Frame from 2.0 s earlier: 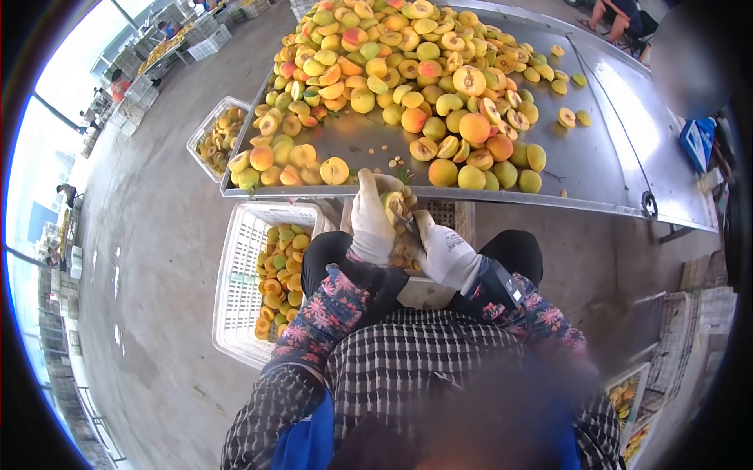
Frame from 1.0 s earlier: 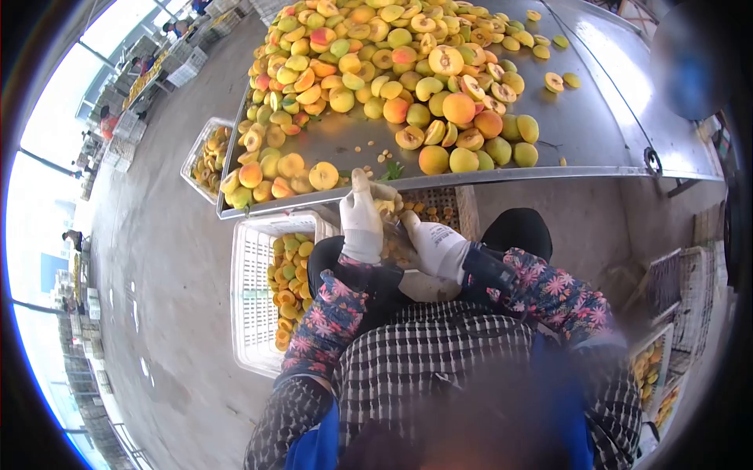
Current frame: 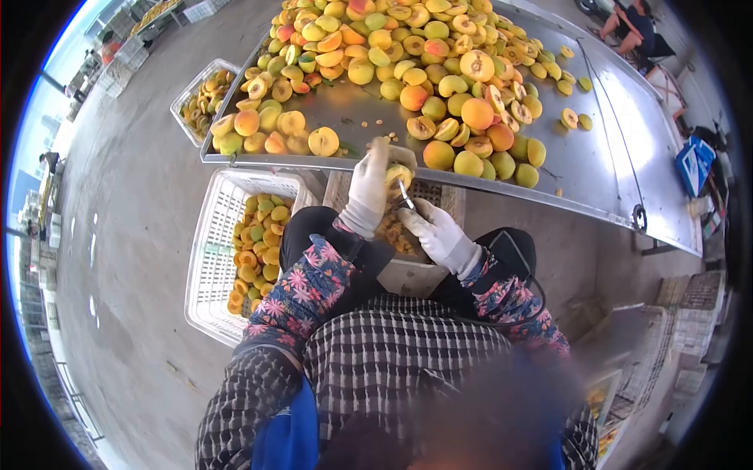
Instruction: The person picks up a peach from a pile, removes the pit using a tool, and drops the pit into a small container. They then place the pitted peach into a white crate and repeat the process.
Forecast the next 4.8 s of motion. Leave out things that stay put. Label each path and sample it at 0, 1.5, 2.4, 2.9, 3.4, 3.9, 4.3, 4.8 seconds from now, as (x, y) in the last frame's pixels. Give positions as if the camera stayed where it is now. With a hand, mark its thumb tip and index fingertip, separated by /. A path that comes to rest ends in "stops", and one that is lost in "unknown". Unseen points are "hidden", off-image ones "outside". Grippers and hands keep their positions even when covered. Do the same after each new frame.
metal pitting tool: (406, 196) (437, 195) (445, 213) (443, 204) (456, 192) (452, 194) (439, 165) (427, 169)
yellow-green peach half: (398, 179) (364, 177) hidden hidden hidden hidden hidden hidden
peach pit with flesh: hidden (422, 181) (431, 197) (426, 186) hidden hidden hidden hidden
yellow peach half: (421, 127) (421, 127) (421, 127) (421, 127) (421, 127) (424, 126) (411, 155) (413, 159)
left hand: (373, 133)/(409, 162) (326, 140)/(364, 146) (419, 188)/(432, 162) (430, 196)/(432, 174) (419, 133)/(413, 113) (430, 126)/(420, 113) (386, 128)/(412, 126) (388, 134)/(412, 133)
right hand: (402, 213)/(398, 213) (432, 213)/(427, 211) (444, 222)/(446, 199) (444, 221)/(451, 184) (451, 214)/(464, 181) (452, 215)/(456, 189) (439, 192)/(448, 168) (421, 196)/(436, 172)

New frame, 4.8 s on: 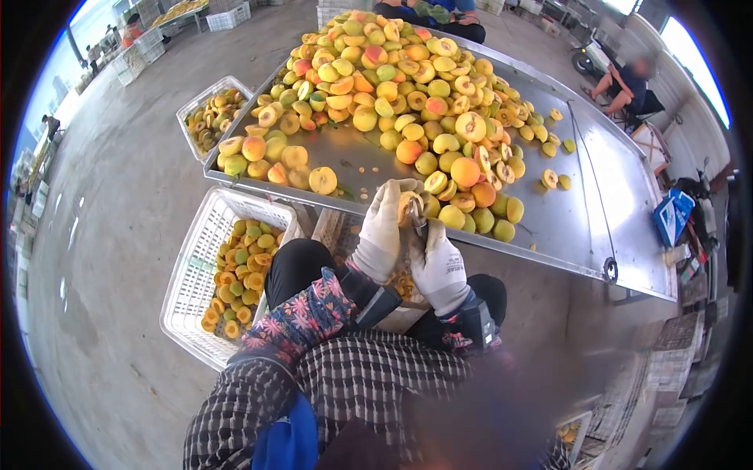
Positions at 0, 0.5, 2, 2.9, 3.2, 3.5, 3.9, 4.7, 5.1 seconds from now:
metal pitting tool: (418, 219) (411, 239) (418, 260) (442, 234) (412, 230) (407, 245) (410, 241) (406, 245) (416, 241)
orange-yellow peach half: (428, 204) (428, 204) (428, 204) (402, 200) (401, 215) (398, 227) (399, 224) (402, 230) (398, 218)
left hand: (389, 184)/(409, 185) (394, 187)/(415, 205) (331, 178)/(321, 172) (393, 178)/(415, 183) (384, 188)/(410, 194) (385, 192)/(408, 208) (374, 190)/(403, 197) (400, 185)/(416, 216) (392, 176)/(410, 198)
right hand: (410, 241)/(425, 221) (405, 262)/(415, 240) (419, 285)/(417, 278) (436, 260)/(436, 249) (409, 249)/(420, 236) (409, 265)/(421, 246) (404, 266)/(406, 251) (405, 255)/(392, 261) (419, 252)/(405, 262)

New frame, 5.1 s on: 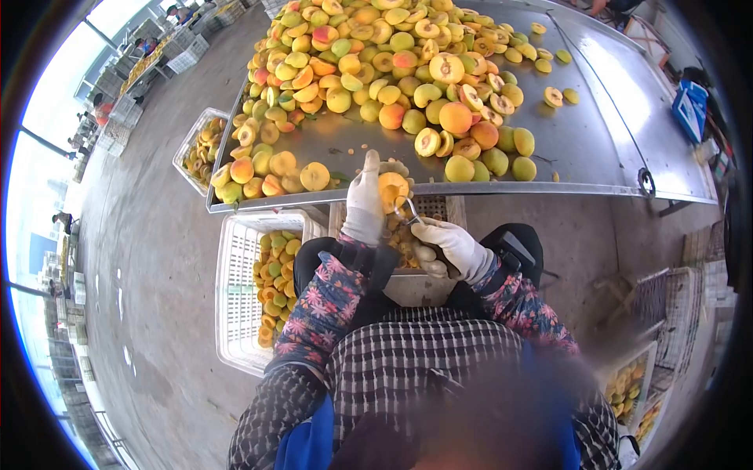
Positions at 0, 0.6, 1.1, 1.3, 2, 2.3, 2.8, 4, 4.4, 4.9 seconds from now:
metal pitting tool: (413, 213) (425, 221) (464, 190) (462, 192) (406, 203) (403, 215) (409, 209) (431, 221) (433, 223) (431, 194)
orange-red peach half: (455, 117) (455, 117) (463, 117) (429, 112) (392, 181) (394, 194) (400, 192) hidden hidden hidden
yellow peach half: (427, 142) (427, 142) (427, 142) (427, 142) (427, 142) (427, 142) (427, 142) (427, 142) (428, 150) (394, 171)
left hand: (368, 152)/(397, 167) (286, 167)/(268, 154) (468, 130)/(472, 102) (416, 95)/(434, 89) (355, 157)/(387, 156) (376, 160)/(400, 169) (386, 160)/(406, 167) (393, 136)/(393, 115) (430, 158)/(431, 133) (359, 141)/(396, 142)
right hand: (419, 224)/(408, 238) (430, 241)/(437, 240) (455, 207)/(452, 192) (455, 211)/(454, 194) (402, 223)/(412, 202) (406, 235)/(410, 212) (411, 220)/(401, 235) (435, 241)/(441, 237) (434, 243)/(441, 239) (433, 218)/(437, 201)

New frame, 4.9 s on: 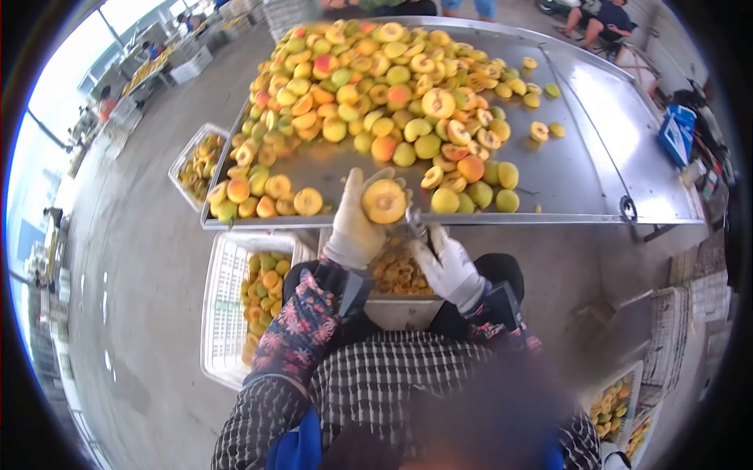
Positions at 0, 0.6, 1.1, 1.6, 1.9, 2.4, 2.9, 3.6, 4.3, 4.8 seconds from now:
metal pitting tool: (416, 223) (400, 244) (398, 247) (397, 249) (398, 246) (405, 241) (420, 251) (413, 260) (390, 230) (395, 249)
yellow peach half: (384, 201) (386, 228) (388, 228) (391, 231) (392, 229) (404, 224) (320, 210) hidden hidden hidden
yellow peach half: (432, 177) (432, 177) (432, 177) (432, 177) (432, 177) (432, 177) (432, 177) (426, 184) (376, 215) (381, 232)
left hand: (353, 172)/(387, 174) (365, 191)/(389, 202) (368, 194)/(392, 207) (377, 198)/(401, 213) (384, 193)/(402, 211) (401, 190)/(411, 205) (329, 203)/(323, 188) (426, 188)/(427, 173) (348, 193)/(377, 189) (359, 201)/(386, 213)
right hand: (418, 245)/(422, 230) (402, 264)/(411, 243) (400, 267)/(407, 247) (393, 266)/(390, 264) (398, 259)/(394, 272) (404, 254)/(395, 264) (420, 266)/(420, 259) (421, 276)/(420, 255) (395, 247)/(400, 226) (398, 272)/(403, 247)

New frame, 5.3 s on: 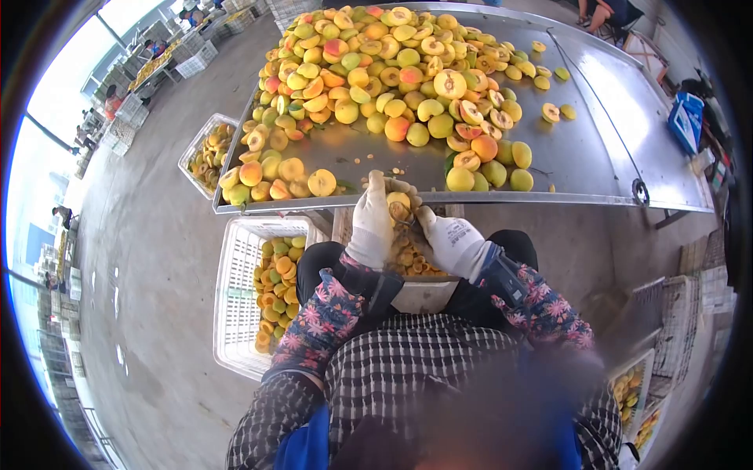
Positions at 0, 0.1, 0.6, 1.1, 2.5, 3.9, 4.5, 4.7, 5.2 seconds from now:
metal pitting tool: (411, 226) (409, 229) (405, 219) (406, 225) (483, 199) (402, 216) (400, 226) stops
yellow-green peach half: (460, 180) (460, 180) (460, 180) (460, 180) (461, 173) (393, 198) (388, 206) (386, 206) (392, 206)
left hand: (371, 173)/(403, 185) (372, 171)/(405, 186) (362, 173)/(400, 191) (373, 167)/(411, 199) (471, 175)/(456, 159) (363, 182)/(393, 178) (360, 171)/(395, 190) (372, 164)/(400, 196) (377, 164)/(401, 192)
right hand: (420, 245)/(422, 216) (406, 247)/(410, 220) (405, 240)/(400, 237) (406, 237)/(401, 245) (477, 210)/(467, 210) (398, 236)/(408, 221) (404, 242)/(402, 224) (406, 239)/(409, 222) (397, 237)/(393, 251)

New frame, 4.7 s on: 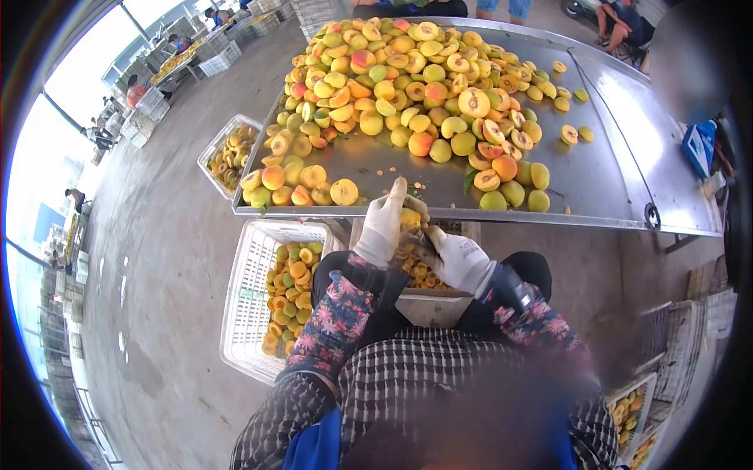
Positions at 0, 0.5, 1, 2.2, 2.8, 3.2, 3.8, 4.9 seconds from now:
metal pitting tool: (420, 241) (420, 237) (424, 236) (448, 236) (444, 248) (444, 256) (471, 191) (416, 240)
yellow-green peach half: (408, 220) (414, 221) (419, 220) (416, 202) hidden hidden hidden hidden
red-skinned peach half: (491, 149) (491, 149) (491, 149) (491, 149) (491, 149) (490, 144) (442, 201) (405, 225)
left hand: (398, 179)/(423, 211) (403, 178)/(424, 207) (408, 179)/(427, 208) (386, 168)/(417, 179) (357, 174)/(352, 159) (494, 156)/(494, 141) (445, 231)/(445, 196) (372, 208)/(399, 207)
right hand: (426, 253)/(429, 237) (418, 251)/(412, 264) (425, 244)/(421, 261) (457, 224)/(438, 247) (454, 266)/(450, 242) (456, 270)/(453, 251) (462, 208)/(455, 195) (411, 258)/(422, 245)

